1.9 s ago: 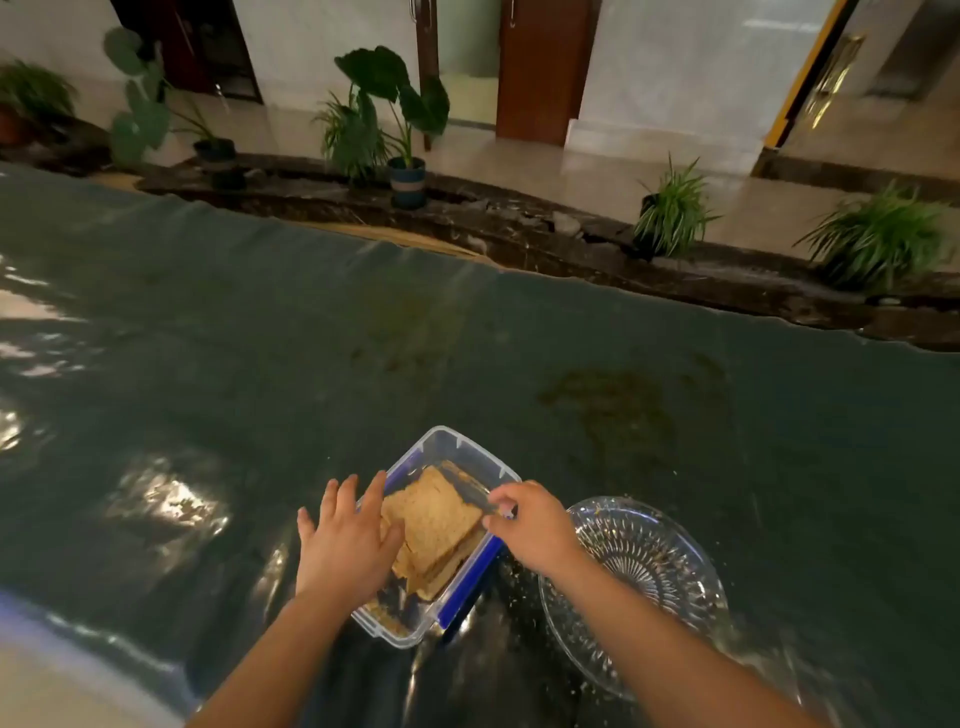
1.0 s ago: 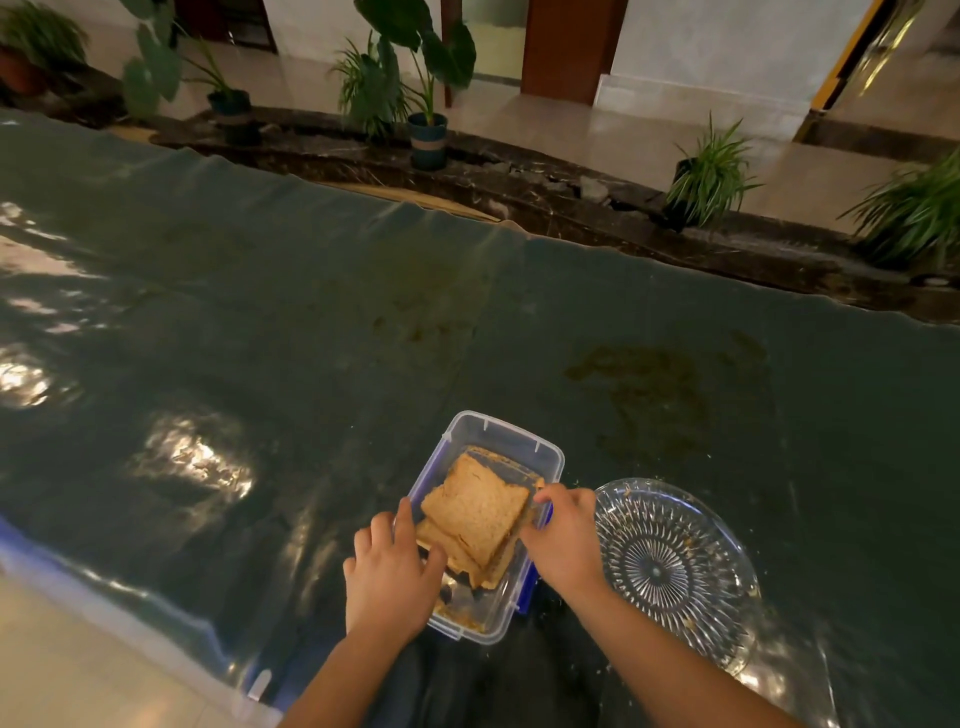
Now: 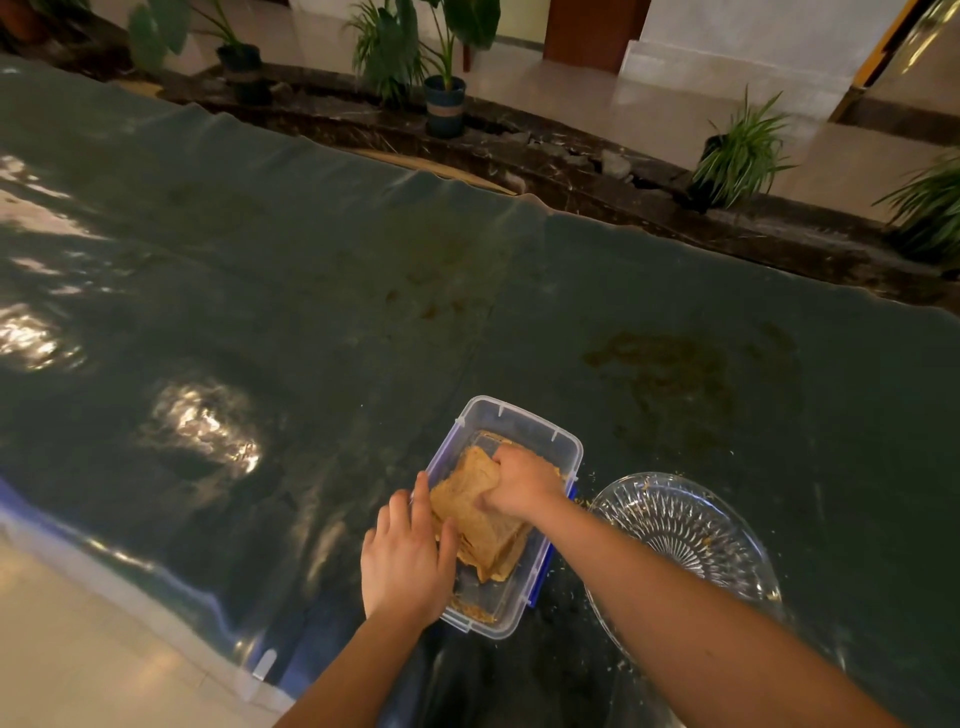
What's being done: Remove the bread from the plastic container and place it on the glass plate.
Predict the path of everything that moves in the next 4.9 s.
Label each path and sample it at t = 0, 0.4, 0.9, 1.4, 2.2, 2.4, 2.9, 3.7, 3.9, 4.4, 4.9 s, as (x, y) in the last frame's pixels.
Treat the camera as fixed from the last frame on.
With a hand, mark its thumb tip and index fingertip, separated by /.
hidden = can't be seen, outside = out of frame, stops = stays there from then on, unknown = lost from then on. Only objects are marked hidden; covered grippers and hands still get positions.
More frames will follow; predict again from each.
stack of square bread slices: (475, 504) (472, 516) (532, 495) (691, 547) (681, 540) stops
stack of ragged bread slices: hidden hidden (484, 527) (484, 527) (484, 527) (484, 527) (479, 529) (479, 532) (480, 537) (567, 494) (719, 608)
left hand: (448, 517)/(419, 476) (447, 515)/(419, 475) (452, 514)/(419, 475) (452, 518)/(418, 479) (451, 516)/(418, 477) (449, 517)/(417, 479) (448, 518)/(417, 479) (450, 519)/(418, 479) (450, 518)/(417, 478) (454, 513)/(418, 474) (414, 512)/(437, 482)
right hand: (473, 498)/(487, 470) (461, 516)/(485, 477) (523, 492)/(543, 459) (685, 545)/(704, 530) (551, 472)/(551, 442) (488, 483)/(492, 458) (477, 512)/(495, 476) (463, 518)/(488, 480) (460, 520)/(478, 489) (565, 477)/(582, 452) (717, 594)/(724, 574)

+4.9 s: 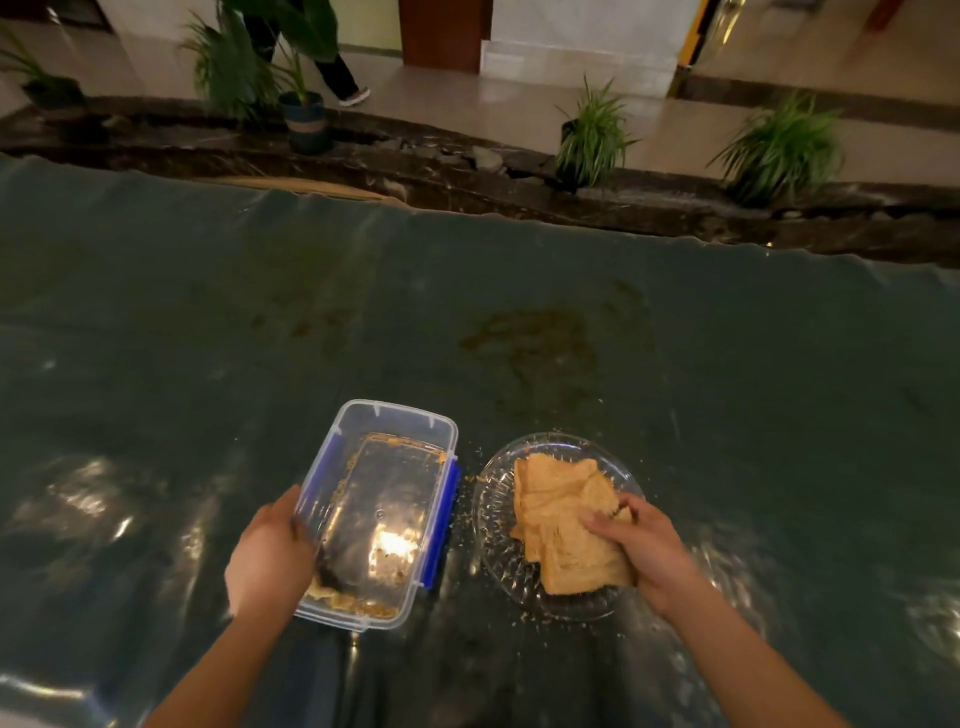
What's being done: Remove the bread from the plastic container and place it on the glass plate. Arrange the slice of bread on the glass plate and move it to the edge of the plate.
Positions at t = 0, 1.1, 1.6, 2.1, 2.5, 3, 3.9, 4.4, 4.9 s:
clear plastic container with blue clips: (375, 513) (330, 486) (319, 481) stops
stack of square bread slices: (552, 483) (552, 483) (552, 483) (561, 475) (568, 452) (567, 454) (561, 464) stops
stack of ragged bread slices: (578, 537) (578, 554) (586, 555) (592, 531) (592, 531) (592, 520) (583, 539) (587, 580) (591, 590)
left hand: (290, 531)/(313, 495) (265, 492)/(258, 461) (503, 504)/(498, 474) (528, 477)/(538, 472) (540, 463)/(562, 447) (567, 500)/(549, 465) (572, 531)/(536, 485) (570, 546)/(547, 521) (553, 562)/(552, 550)
right hand: (580, 526)/(592, 507) (587, 552)/(611, 517) (606, 503)/(617, 495) (587, 468)/(591, 466) (590, 460)/(601, 451) (580, 510)/(606, 468) (572, 528)/(591, 480) (576, 561)/(590, 535) (580, 565)/(596, 538)

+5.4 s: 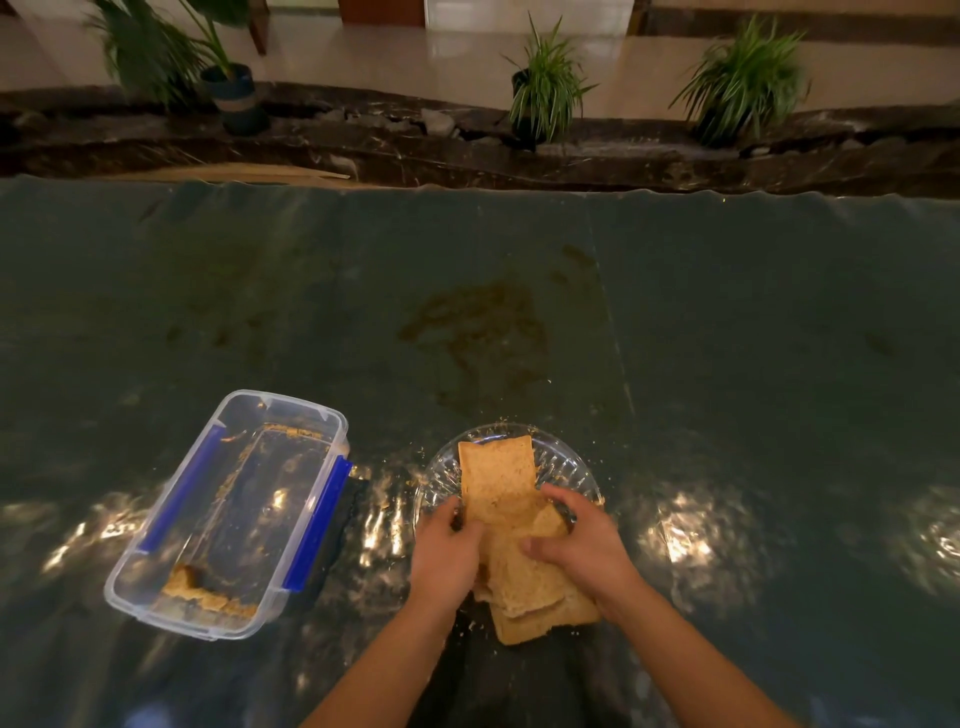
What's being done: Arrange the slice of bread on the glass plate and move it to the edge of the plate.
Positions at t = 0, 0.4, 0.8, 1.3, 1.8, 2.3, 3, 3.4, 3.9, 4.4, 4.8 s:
stack of ragged bread slices: (531, 573) (547, 559) (545, 562) (545, 562) (538, 562) (540, 566) (547, 579) (547, 593) (548, 588) (539, 583) (553, 560)
left hand: (477, 523)/(490, 511) (472, 493)/(488, 490) (467, 487)/(470, 481) (482, 503)/(475, 468) (480, 521)/(473, 493) (477, 513)/(477, 498) (476, 518)/(478, 492) (479, 518)/(482, 501) (474, 523)/(470, 498) (481, 584)/(491, 575) (491, 578)/(487, 602)
right hand: (519, 548)/(536, 489) (537, 534)/(547, 481) (535, 482)/(541, 461) (528, 509)/(542, 468) (534, 541)/(534, 487) (535, 482)/(535, 492) (526, 510)/(536, 498) (524, 529)/(537, 509) (539, 520)/(548, 497) (547, 555)/(565, 540) (568, 524)/(578, 524)

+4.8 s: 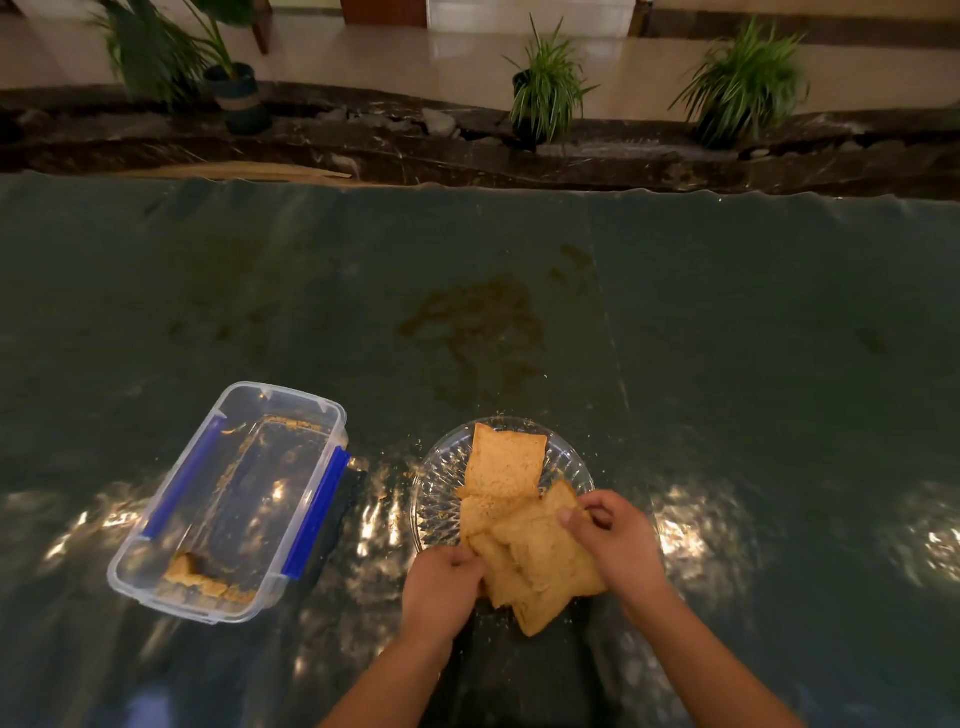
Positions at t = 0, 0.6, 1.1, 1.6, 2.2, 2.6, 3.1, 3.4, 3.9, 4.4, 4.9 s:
stack of ragged bread slices: (546, 549) (556, 541) (558, 534) (556, 468) (549, 494) (549, 495) (549, 505) (543, 496) (549, 484) stops
single bread slice: (499, 567) (509, 557) (511, 561) (487, 527) (467, 514) stops
left hand: (485, 567)/(481, 589) (502, 556)/(491, 564) (488, 544)/(499, 550) (451, 500)/(454, 493) (449, 494)/(435, 473) (455, 508)/(425, 476) (442, 504)/(446, 494) (446, 506)/(443, 491) (441, 542)/(439, 517) (469, 573)/(464, 544) (489, 570)/(469, 513)
right hand: (561, 514)/(571, 515) (572, 515)/(586, 499) (564, 502)/(573, 481) (576, 450)/(587, 436) (563, 488)/(591, 446) (568, 495)/(591, 454) (551, 445)/(549, 437) (542, 449)/(528, 431) (566, 528)/(563, 524) (538, 559)/(546, 559) (583, 510)/(592, 521)

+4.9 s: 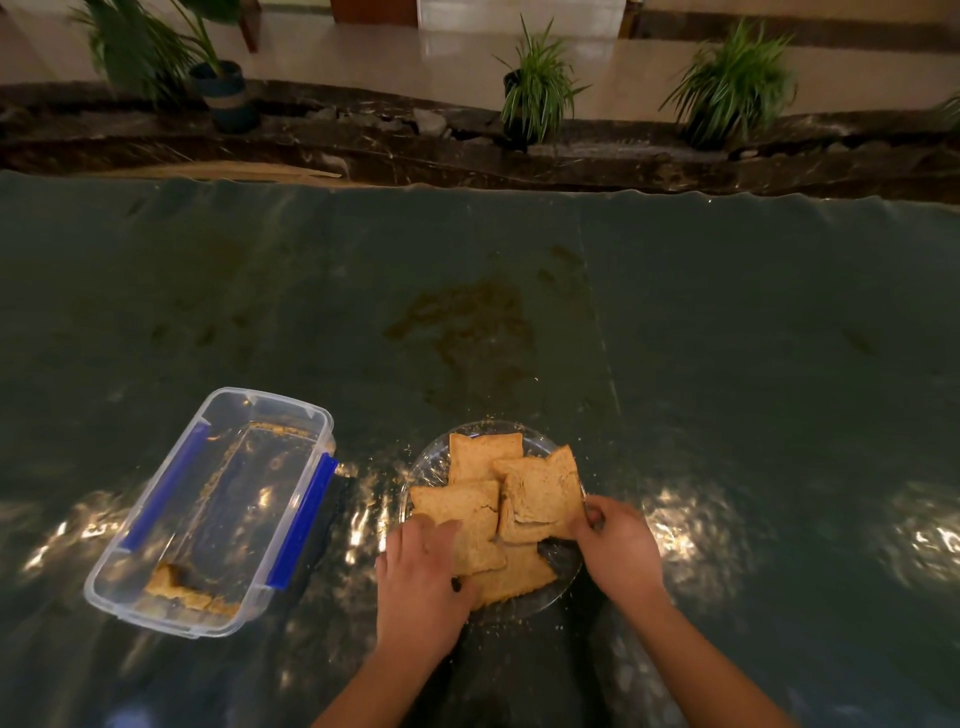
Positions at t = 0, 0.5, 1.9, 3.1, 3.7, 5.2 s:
stack of ragged bread slices: (540, 494) (541, 500) (537, 523) (530, 516) (530, 513) (522, 526)
left hand: (478, 577)/(458, 519) (503, 479)/(505, 445) (472, 488)/(478, 473) (495, 573)/(480, 477) (512, 568)/(480, 494) (493, 564)/(464, 518)
right hand: (573, 515)/(582, 526) (567, 501)/(579, 487) (568, 514)/(577, 491) (520, 508)/(518, 458) (524, 507)/(521, 454) (502, 563)/(501, 478)

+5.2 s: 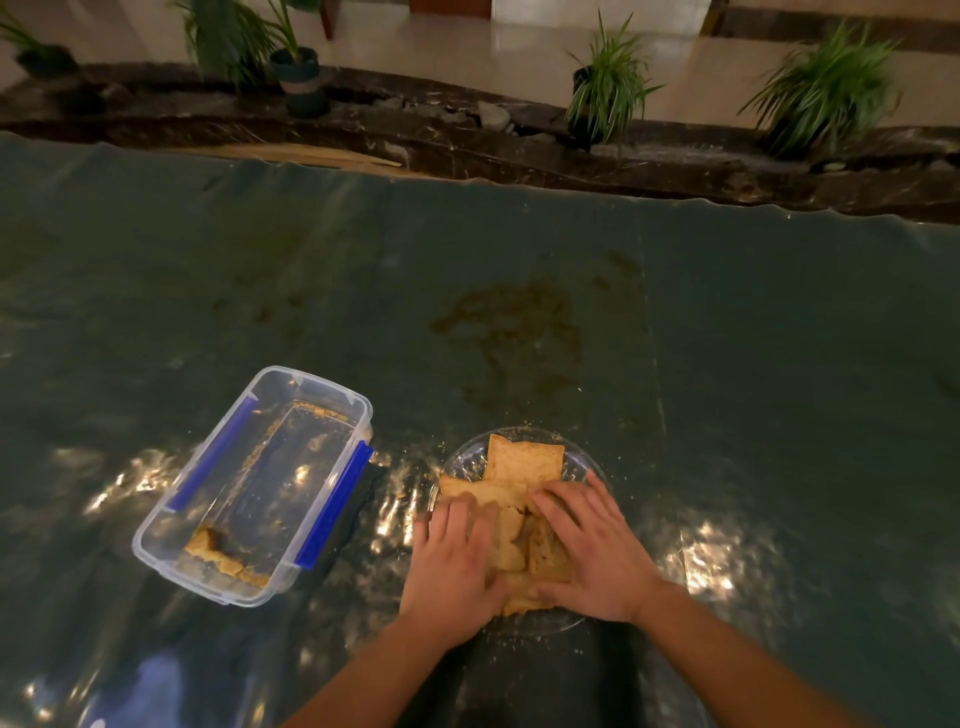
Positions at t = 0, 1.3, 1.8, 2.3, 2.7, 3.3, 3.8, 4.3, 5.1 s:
stack of ragged bread slices: (552, 540) (570, 528) (561, 535) (568, 529) (564, 522) (565, 521) (565, 521) (565, 521) (559, 526)
left hand: (517, 576)/(493, 523) (498, 583)/(486, 575) (492, 581)/(468, 555) (460, 559)/(436, 532) (459, 564)/(461, 540) (466, 543)/(456, 510) (517, 610)/(447, 504) (513, 600)/(459, 501) (511, 586)/(453, 496)
right hand: (527, 576)/(534, 487) (544, 489)/(543, 453) (517, 501)/(515, 466) (557, 472)/(558, 457) (574, 477)/(577, 451) (610, 541)/(607, 524) (575, 589)/(579, 572) (552, 606)/(564, 589) (567, 500)/(581, 468)

